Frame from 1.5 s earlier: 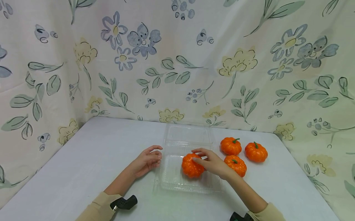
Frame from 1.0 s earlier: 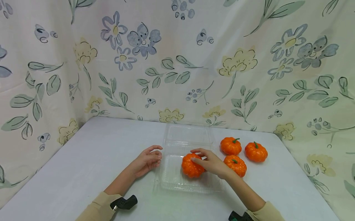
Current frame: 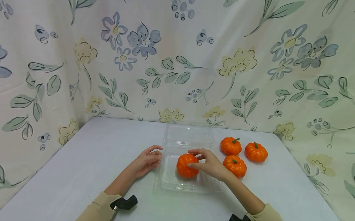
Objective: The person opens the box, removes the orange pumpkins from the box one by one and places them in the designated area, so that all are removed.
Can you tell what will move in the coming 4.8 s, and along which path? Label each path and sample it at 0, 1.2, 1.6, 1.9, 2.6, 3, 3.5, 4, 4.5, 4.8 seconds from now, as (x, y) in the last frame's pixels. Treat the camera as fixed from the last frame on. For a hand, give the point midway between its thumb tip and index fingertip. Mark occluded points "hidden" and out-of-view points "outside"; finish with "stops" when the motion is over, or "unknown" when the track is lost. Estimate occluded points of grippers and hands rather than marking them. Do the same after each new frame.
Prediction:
small orange pumpkin: (187, 166) (188, 174) (189, 175) (189, 175) (187, 174) (185, 172) (186, 170) stops
right hand: (189, 160) (187, 165) stops

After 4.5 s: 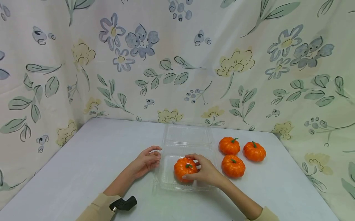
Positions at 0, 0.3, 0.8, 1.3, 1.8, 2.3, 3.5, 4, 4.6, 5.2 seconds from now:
small orange pumpkin: (186, 170) (187, 169) (189, 166) (194, 164) (200, 164) (205, 164) (228, 159) (236, 159) (250, 158) (256, 156)
right hand: (184, 168) (185, 167) (188, 164) (193, 162) (199, 161) (205, 161) (228, 157) (237, 157) (251, 156) (258, 154)

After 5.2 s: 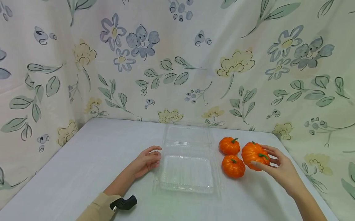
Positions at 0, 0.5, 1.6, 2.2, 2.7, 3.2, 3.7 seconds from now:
small orange pumpkin: (256, 157) (257, 157) (265, 161) (263, 168) (262, 172) stops
right hand: (259, 154) (261, 154) (267, 157) (266, 163) (265, 168) stops

